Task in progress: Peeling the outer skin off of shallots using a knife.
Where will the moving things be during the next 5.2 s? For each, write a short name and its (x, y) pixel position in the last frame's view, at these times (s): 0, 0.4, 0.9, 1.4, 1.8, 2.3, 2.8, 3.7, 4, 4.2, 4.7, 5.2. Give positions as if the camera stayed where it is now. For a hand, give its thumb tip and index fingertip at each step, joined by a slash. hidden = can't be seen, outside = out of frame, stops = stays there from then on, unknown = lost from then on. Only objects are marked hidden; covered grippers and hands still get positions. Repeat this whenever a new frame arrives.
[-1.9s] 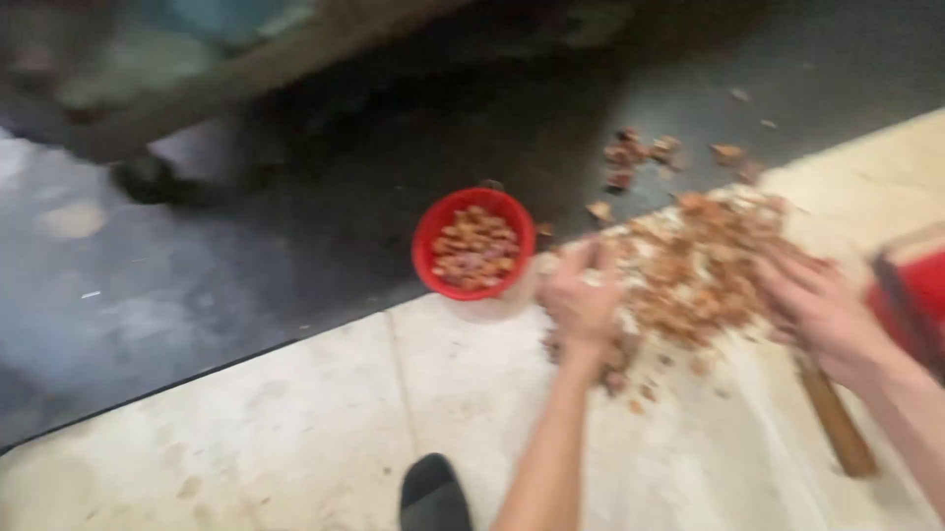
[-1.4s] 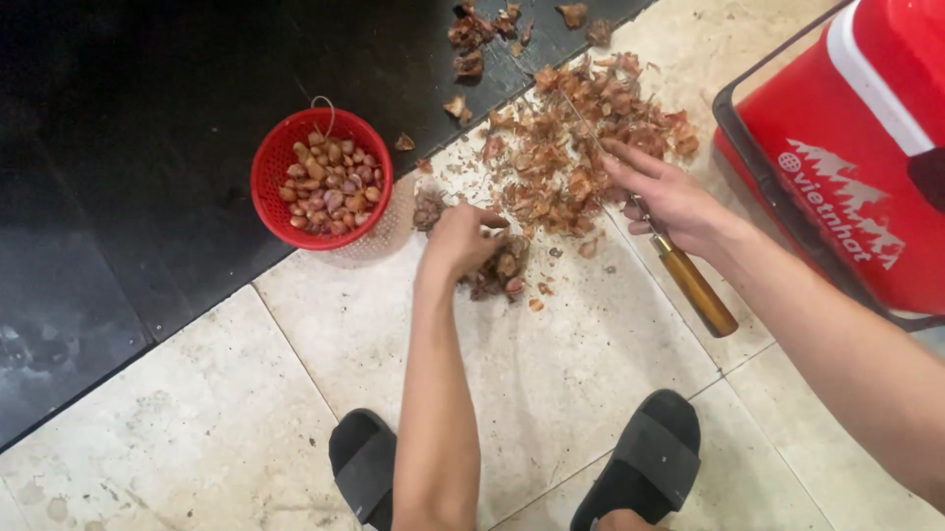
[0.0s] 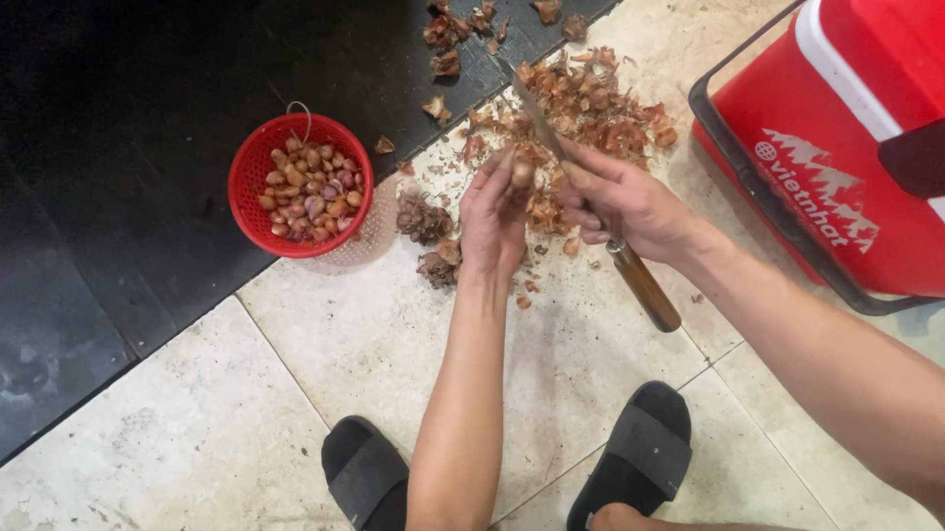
knife with wooden handle: (589, 199) (590, 207) (593, 211) (583, 214) (587, 200) (594, 210) (592, 215) (594, 225) (584, 217) (585, 215) (588, 206) (603, 207)
small brown shallot: (521, 173) (516, 174) (514, 181) (521, 163) (534, 150) (521, 171) (541, 173) (527, 182) (523, 178) (522, 178) (535, 173) (513, 174)
left hand: (505, 163)/(509, 149) (499, 160)/(511, 147) (502, 167)/(521, 172) (508, 160)/(511, 142) (522, 159)/(519, 131) (526, 168)/(525, 157) (548, 175)/(546, 162) (526, 190)/(523, 168) (523, 184)/(524, 164) (524, 183)/(524, 163) (530, 178)/(531, 160) (501, 170)/(509, 156)
right hand: (574, 180)/(546, 140) (567, 187)/(547, 151) (568, 188)/(549, 152) (555, 197)/(538, 145) (565, 180)/(550, 131) (571, 188)/(545, 150) (569, 194)/(559, 142) (563, 214)/(559, 157) (548, 217)/(543, 152) (551, 212)/(544, 153) (556, 200)/(549, 152) (578, 182)/(568, 133)

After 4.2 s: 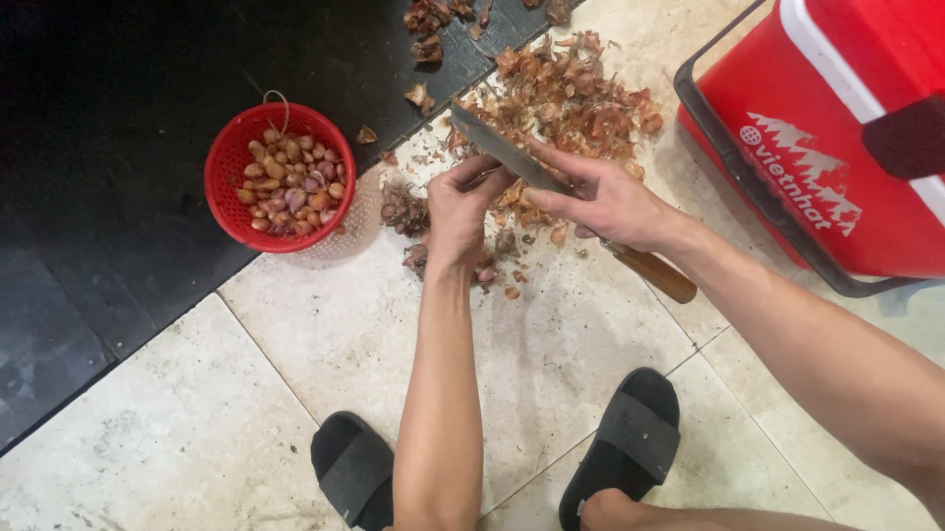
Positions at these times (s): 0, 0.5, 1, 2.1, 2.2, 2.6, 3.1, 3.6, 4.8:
knife with wooden handle: (571, 204) (575, 194) (589, 195) (599, 201) (596, 201) (574, 214) (578, 190) (621, 177) (623, 206)
small brown shallot: (508, 167) (520, 162) (498, 163) (478, 159) (476, 159) (503, 155) (519, 156) hidden hidden
left hand: (510, 172)/(509, 152) (515, 167)/(517, 148) (485, 159)/(493, 144) (481, 152)/(488, 147) (481, 145)/(496, 150) (489, 142)/(507, 116) (515, 160)/(517, 144) (504, 165)/(484, 141) (493, 238)/(505, 221)
right hand: (537, 201)/(529, 141) (542, 189)/(535, 140) (564, 169)/(553, 119) (560, 168)/(565, 123) (561, 166)/(562, 123) (547, 199)/(530, 136) (552, 171)/(530, 132) (585, 134)/(579, 104) (580, 163)/(588, 124)

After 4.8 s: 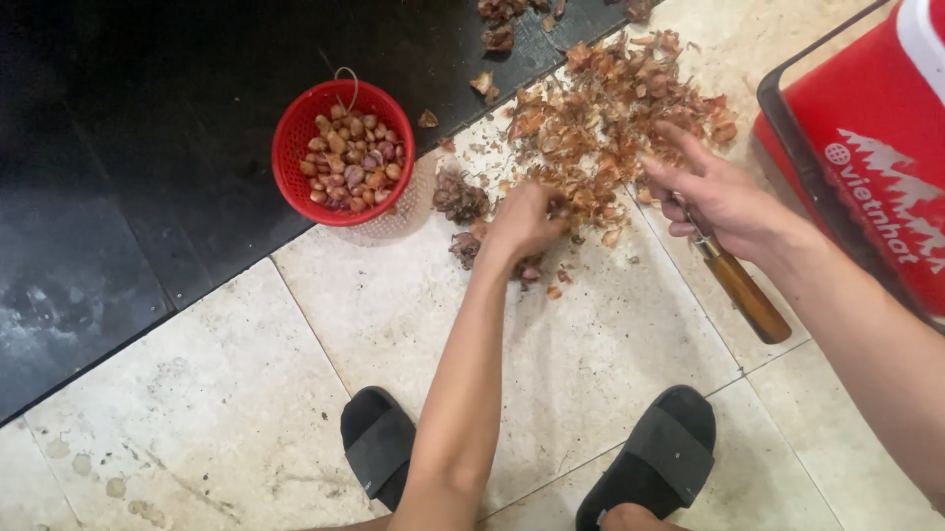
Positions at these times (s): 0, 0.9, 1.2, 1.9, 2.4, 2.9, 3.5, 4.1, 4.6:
knife with wooden handle: (685, 215) (650, 205) (651, 202) (646, 206) (651, 213) (623, 207) (623, 196) (637, 198) (657, 185)
small brown shallot: (557, 208) (578, 147) (563, 170) (597, 175) (559, 168) (565, 160) (562, 158) (577, 144) (563, 147)
left hand: (540, 234)/(554, 219) (562, 152)/(569, 135) (564, 167)/(567, 150) (596, 179)/(594, 160) (548, 180)/(549, 162) (563, 165)/(564, 147) (561, 163)/(563, 142) (554, 145)/(569, 139) (559, 155)/(560, 129)
right hand: (647, 165)/(657, 126) (624, 180)/(608, 128) (634, 170)/(611, 129) (639, 165)/(613, 161) (629, 170)/(623, 165) (590, 204)/(598, 136) (594, 200)/(599, 131) (629, 174)/(601, 139) (650, 152)/(619, 127)

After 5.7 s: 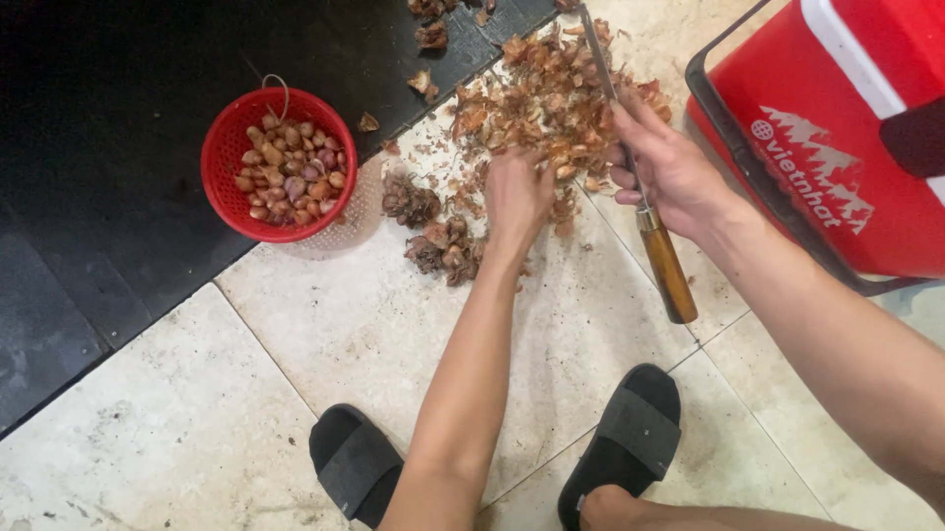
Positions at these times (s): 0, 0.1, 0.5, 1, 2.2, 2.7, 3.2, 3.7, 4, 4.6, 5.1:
knife with wooden handle: (635, 170) (640, 169) (652, 165) (581, 208) (609, 192) (580, 189) (568, 183) (575, 177) (584, 172) (600, 177) (626, 186)
small brown shallot: (534, 164) (553, 163) (535, 150) (519, 146) (504, 131) (510, 139) (504, 140) (511, 132) (512, 134) (502, 187) (479, 180)
left hand: (550, 167)/(546, 154) (563, 176)/(566, 159) (543, 152)/(537, 142) (505, 149)/(518, 129) (488, 142)/(496, 123) (505, 142)/(513, 122) (501, 146)/(501, 122) (496, 136)/(501, 105) (508, 141)/(511, 118) (485, 140)/(495, 126) (460, 142)/(508, 164)
right hand: (619, 118)/(615, 87) (624, 118)/(619, 88) (640, 116)/(637, 85) (551, 186)/(536, 136) (569, 151)/(563, 124) (543, 186)/(535, 111) (544, 190)/(531, 124) (578, 153)/(541, 148) (581, 149)/(541, 121) (576, 141)/(555, 110) (589, 139)/(600, 116)

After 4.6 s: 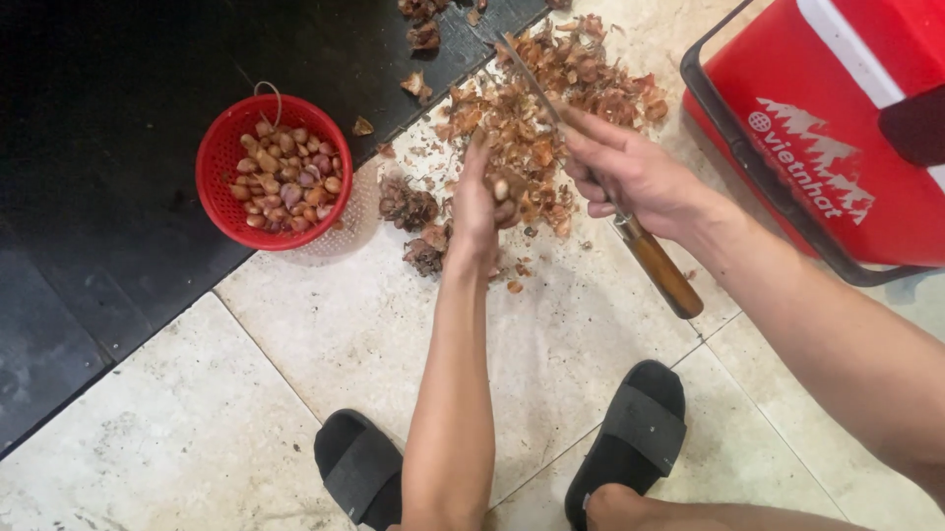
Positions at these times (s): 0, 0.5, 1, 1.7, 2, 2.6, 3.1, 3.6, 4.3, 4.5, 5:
knife with wooden handle: (598, 177) (625, 184) (638, 179) (669, 183) (663, 182) (650, 181) (616, 189) (688, 144) (652, 185) (624, 189) (617, 190)
small brown shallot: (499, 189) (476, 183) hidden hidden hidden hidden hidden hidden hidden hidden hidden
small brown shallot: hidden hidden hidden (557, 141) (561, 136) (559, 141) (562, 138) (542, 157) (574, 160) (559, 142) (547, 157)
left hand: (480, 143)/(491, 127) (456, 145)/(505, 166) (442, 144)/(423, 144) (575, 163)/(571, 161) (561, 141)/(554, 116) (550, 144)/(553, 134) (544, 139)/(558, 127) (538, 156)/(542, 145) (575, 158)/(577, 153) (544, 147)/(552, 138) (536, 161)/(538, 151)
right hand: (573, 142)/(551, 110) (586, 139)/(596, 114) (599, 124)/(610, 103) (639, 128)/(634, 108) (633, 130)/(630, 109) (633, 143)/(616, 116) (596, 167)/(570, 122) (649, 86)/(640, 72) (626, 151)/(609, 118) (599, 164)/(576, 121) (585, 148)/(564, 120)

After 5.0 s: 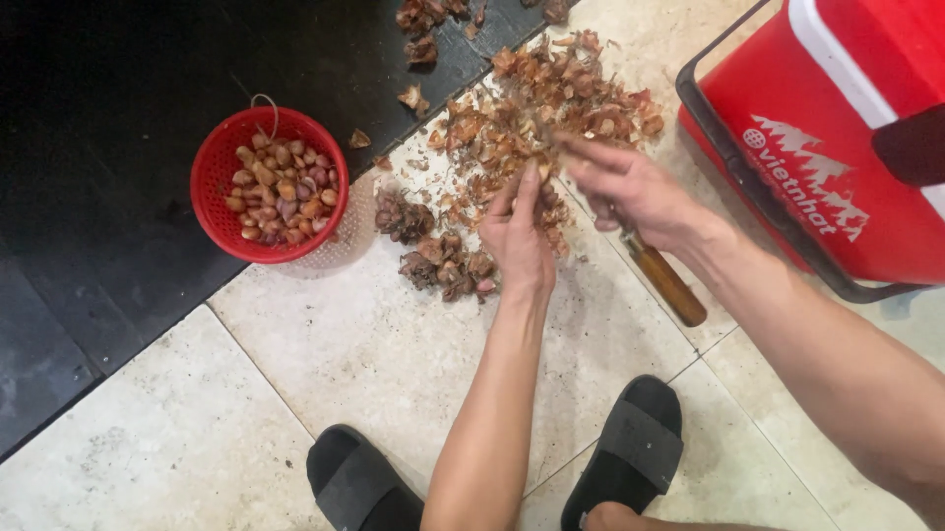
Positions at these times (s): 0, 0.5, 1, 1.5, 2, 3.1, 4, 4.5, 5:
knife with wooden handle: (610, 207) (638, 199) (620, 208) (613, 218) (565, 209) (563, 209) (556, 202) (574, 188) (594, 174)
small brown shallot: (540, 173) (357, 188) hidden hidden hidden hidden hidden hidden hidden
small brown shallot: hidden hidden (439, 224) (466, 163) (498, 163) (498, 158) (497, 162) (507, 145) (496, 161)
left hand: (529, 177)/(532, 167) (330, 177)/(343, 164) (443, 238)/(440, 232) (455, 161)/(467, 150) (485, 158)/(496, 139) (495, 169)/(493, 143) (492, 167)/(498, 148) (493, 143)/(500, 133) (500, 158)/(500, 138)
right hand: (578, 166)/(558, 136) (592, 149)/(589, 142) (575, 167)/(585, 145) (571, 177)/(568, 146) (538, 210)/(525, 131) (536, 207)/(521, 146) (537, 208)/(523, 143) (570, 175)/(536, 137) (591, 149)/(560, 117)

